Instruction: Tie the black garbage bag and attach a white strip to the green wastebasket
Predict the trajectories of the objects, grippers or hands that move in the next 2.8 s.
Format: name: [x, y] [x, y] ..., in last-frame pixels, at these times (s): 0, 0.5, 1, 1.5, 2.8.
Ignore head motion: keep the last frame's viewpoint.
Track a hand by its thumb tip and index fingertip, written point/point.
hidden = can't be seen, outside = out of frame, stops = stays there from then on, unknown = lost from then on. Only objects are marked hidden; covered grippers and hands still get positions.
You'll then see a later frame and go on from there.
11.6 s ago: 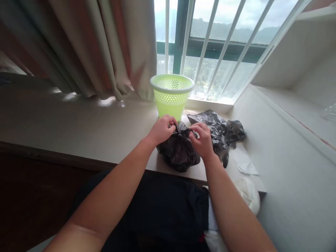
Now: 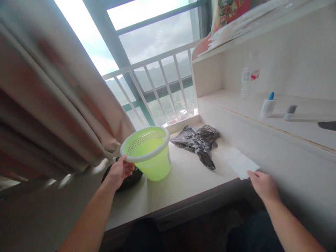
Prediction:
green plastic wastebasket: [150, 153] [158, 150] [168, 146] [165, 147] [162, 148]
white paper strip: [242, 164] [229, 144] [171, 145] [172, 154] [175, 150]
left hand: [127, 156]/[131, 161] [132, 147]/[131, 151] [141, 138]/[140, 140] [145, 138]/[140, 139] [170, 151]/[168, 147]
right hand: [248, 172]/[250, 180] [231, 149]/[230, 150] [173, 160]/[180, 159] [166, 151]/[167, 150] [180, 156]/[178, 158]

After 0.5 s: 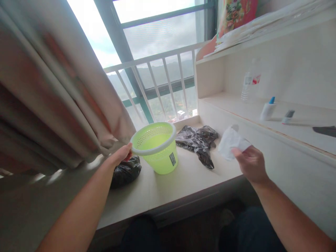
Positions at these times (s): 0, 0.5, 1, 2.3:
green plastic wastebasket: [158, 148] [167, 144] [166, 144] [164, 144]
white paper strip: [231, 143] [174, 142] [174, 151] [177, 147]
left hand: [131, 143]/[130, 147] [141, 135]/[140, 137] [145, 134]/[140, 135] [172, 148]/[170, 144]
right hand: [233, 148]/[231, 149] [175, 157]/[182, 156] [168, 148]/[168, 147] [182, 154]/[180, 155]

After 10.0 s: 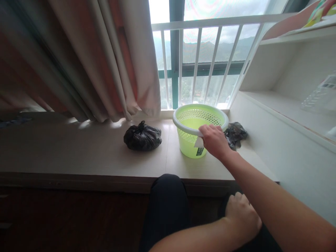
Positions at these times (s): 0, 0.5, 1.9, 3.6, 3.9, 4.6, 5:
green plastic wastebasket: [197, 130] [202, 136] [215, 127] [210, 127] [211, 124] [213, 122] [214, 122]
white paper strip: [200, 142] [204, 150] [215, 144] [214, 143] hidden hidden hidden
right hand: [205, 134]/[201, 134] [211, 142]/[206, 144] [218, 136]/[214, 138] [218, 137]/[213, 137] [216, 136]/[210, 135] stops

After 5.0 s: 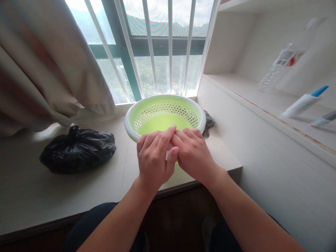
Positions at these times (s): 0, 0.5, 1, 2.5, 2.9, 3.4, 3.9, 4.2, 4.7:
green plastic wastebasket: [165, 126] [166, 126] [167, 126] [169, 127] [170, 126] [169, 125] [172, 124] stops
left hand: [176, 147]/[177, 129] [174, 147]/[177, 130] [171, 146]/[176, 130] [164, 145]/[174, 135] [161, 144]/[173, 138] [188, 147]/[190, 124] [185, 146]/[190, 126] [182, 144]/[187, 125] [182, 145]/[186, 125]
right hand: [171, 143]/[167, 142] [172, 143]/[169, 142] [172, 143]/[169, 142] [176, 143]/[171, 141] [178, 143]/[173, 143] [177, 142]/[172, 138] stops

